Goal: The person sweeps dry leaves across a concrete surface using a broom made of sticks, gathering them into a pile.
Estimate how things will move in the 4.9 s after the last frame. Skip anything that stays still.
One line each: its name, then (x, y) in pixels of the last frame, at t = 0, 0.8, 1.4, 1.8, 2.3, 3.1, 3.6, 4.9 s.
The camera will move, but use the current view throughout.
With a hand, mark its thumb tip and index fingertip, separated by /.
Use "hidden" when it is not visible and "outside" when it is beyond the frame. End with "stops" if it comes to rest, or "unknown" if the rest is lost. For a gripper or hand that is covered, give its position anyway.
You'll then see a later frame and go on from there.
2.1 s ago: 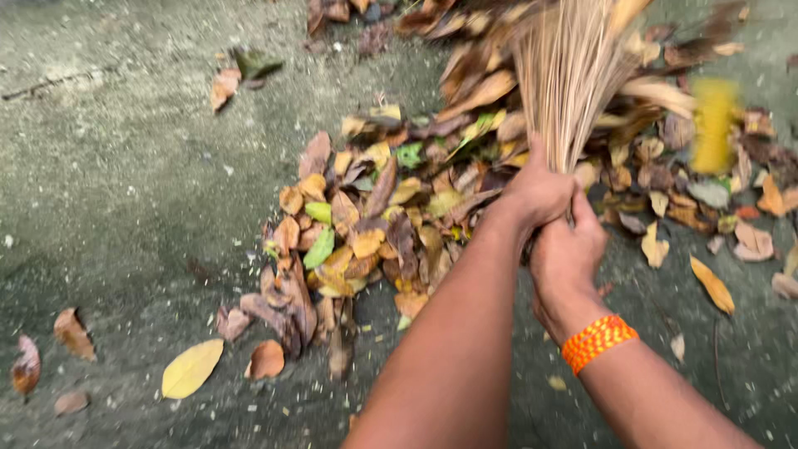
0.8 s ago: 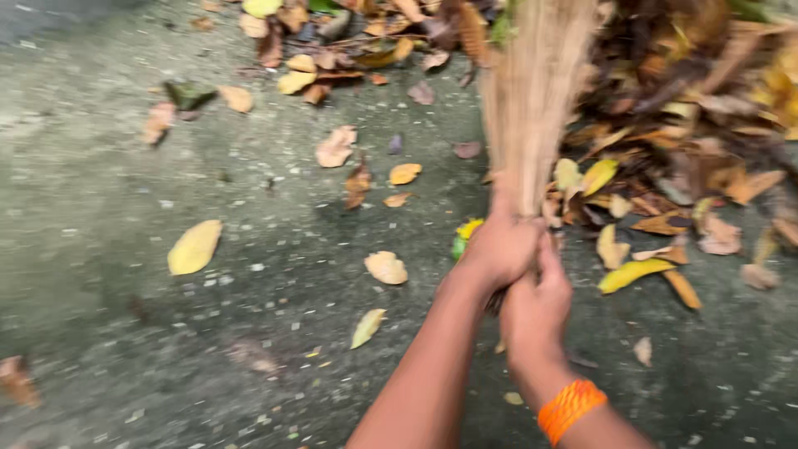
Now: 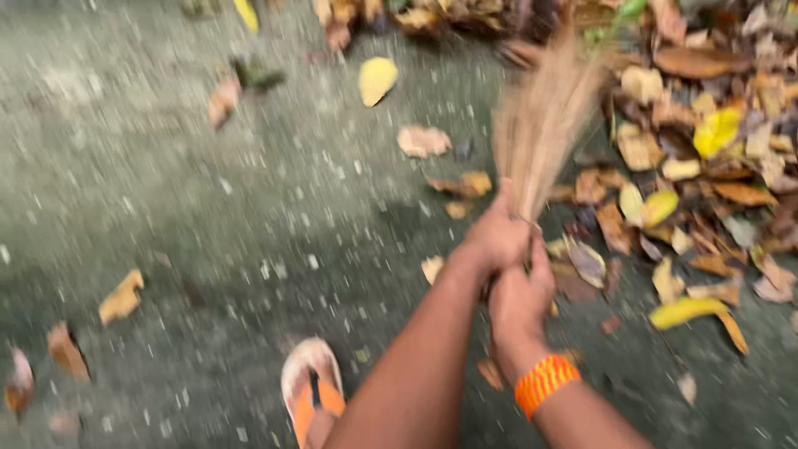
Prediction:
stick broom: (542, 143) (139, 236) outside (253, 51) outside outside outside outside
pile of dry leaves: (680, 137) outside outside outside outside (701, 16) outside outside
left hand: (523, 230)/(501, 199) (269, 242)/(279, 242) (207, 87)/(165, 86) (337, 99)/(333, 116) (522, 1)/outside (530, 20)/(522, 1) outside outside
right hand: (505, 247)/(517, 229) (251, 237)/(251, 226) (211, 111)/(222, 77) (348, 114)/(339, 114) (496, 19)/(513, 3) (513, 17)/(524, 23) outside outside

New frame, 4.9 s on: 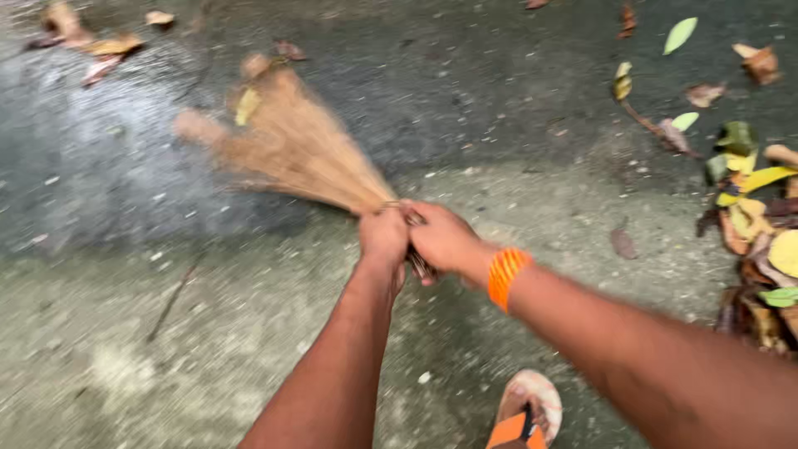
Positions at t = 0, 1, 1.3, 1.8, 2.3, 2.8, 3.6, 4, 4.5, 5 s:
stick broom: (312, 156) (605, 87) (480, 17) (289, 17) (515, 56) outside outside (414, 104) outside (749, 68)
left hand: (393, 196)/(389, 197) (584, 212)/(539, 161) (529, 141)/(463, 94) (431, 141)/(360, 137) (526, 155)/(483, 127) (445, 70)/(404, 44) (593, 113)/(586, 57) (509, 147)/(477, 151) (640, 99)/(572, 69) (717, 154)/(674, 135)
right hand: (397, 230)/(383, 216) (547, 228)/(557, 218) (512, 184)/(528, 140) (447, 169)/(437, 128) (505, 160)/(512, 156) (430, 88)/(438, 74) (573, 123)/(602, 103) (519, 158)/(503, 143) (633, 133)/(636, 103) (725, 153)/(701, 138)

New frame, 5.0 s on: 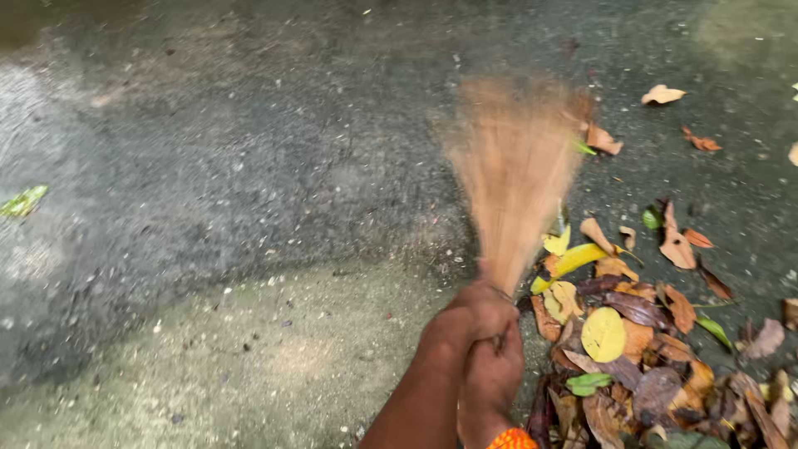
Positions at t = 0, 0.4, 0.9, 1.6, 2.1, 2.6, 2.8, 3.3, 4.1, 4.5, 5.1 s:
stick broom: (514, 187) (333, 71) (344, 99) outside (328, 20) (30, 133) (258, 111) (760, 75) (128, 277) (440, 179) (277, 343)
left hand: (499, 270)/(475, 236) (381, 175)/(335, 140) (411, 200)/(379, 177) (116, 200)/(69, 220) (288, 157)/(288, 112) (213, 142)/(162, 177) (363, 151)/(320, 171) (636, 133)/(610, 86) (326, 289)/(328, 295) (373, 352)/(369, 287) (419, 395)/(420, 377)
right hand: (472, 302)/(461, 276) (371, 205)/(377, 161) (399, 219)/(401, 202) (97, 221)/(98, 194) (252, 160)/(280, 152) (228, 169)/(211, 143) (392, 175)/(373, 150) (605, 173)/(606, 156) (261, 379)/(245, 347) (344, 381)/(367, 343) outside/(412, 408)

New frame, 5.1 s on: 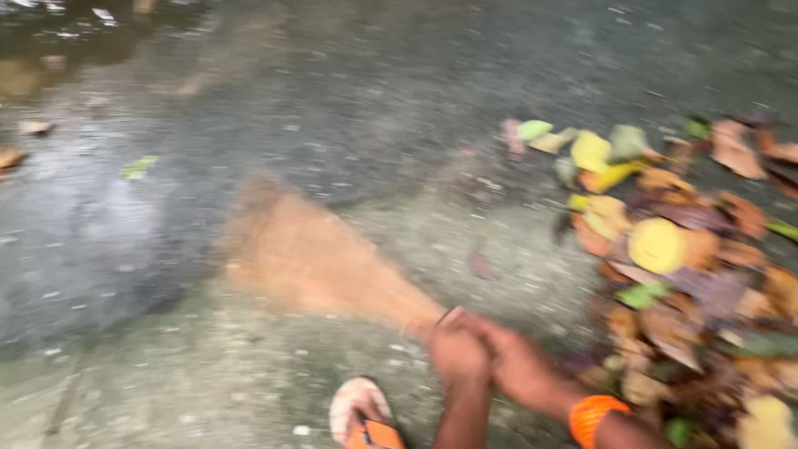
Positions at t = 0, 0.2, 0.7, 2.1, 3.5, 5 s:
stick broom: (330, 268) (593, 187) (649, 190) outside outside outside
pile of dry leaves: (686, 287) (782, 337) outside outside outside outside
left hand: (463, 323)/(464, 310) (663, 296)/(645, 281) (715, 359)/(669, 333) outside outside outside
right hand: (467, 361)/(455, 317) (668, 340)/(666, 327) (719, 412)/(709, 356) outside outside outside

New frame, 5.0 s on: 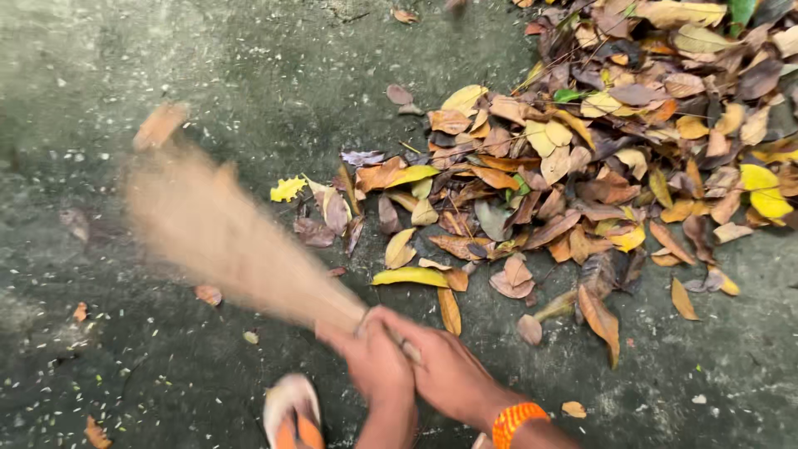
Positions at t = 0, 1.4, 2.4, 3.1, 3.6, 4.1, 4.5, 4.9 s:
stick broom: (249, 256) (436, 254) outside outside outside (693, 421) outside (776, 248)
pile of dry leaves: (611, 143) (611, 143) (611, 143) (611, 143) (611, 143) (774, 301) (782, 277) outside
left hand: (380, 316)/(324, 318) (553, 337)/(552, 329) outside outside outside outside/(583, 440) outside (643, 342)/(651, 314)
right hand: (396, 356)/(385, 308) (551, 346)/(553, 344) outside outside outside outside outside (610, 336)/(656, 328)

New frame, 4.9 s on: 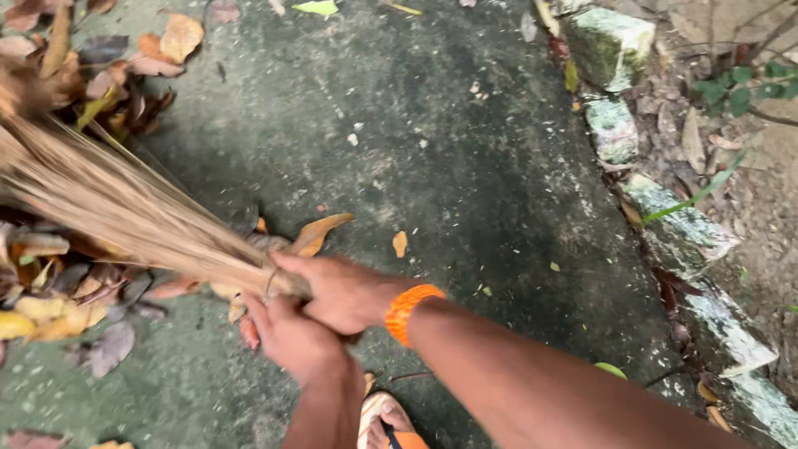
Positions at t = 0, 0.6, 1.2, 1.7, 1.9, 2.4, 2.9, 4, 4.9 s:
stick broom: (137, 212) (377, 131) (265, 88) (192, 179) (208, 101) (313, 221) (572, 300) outside outside
pile of dry leaves: (69, 187) (43, 195) (43, 195) outside (148, 205) stops
left hand: (287, 293)/(263, 269) (377, 230)/(364, 214) (345, 224)/(327, 206) (319, 262)/(298, 253) (344, 257)/(299, 226) (353, 329)/(345, 304) outside/(509, 394) outside outside
right hand: (292, 319)/(277, 255) (377, 243)/(388, 212) (341, 257)/(342, 182) (320, 276)/(318, 234) (352, 284)/(338, 211) (361, 351)/(369, 300) outside/(538, 420) outside outside

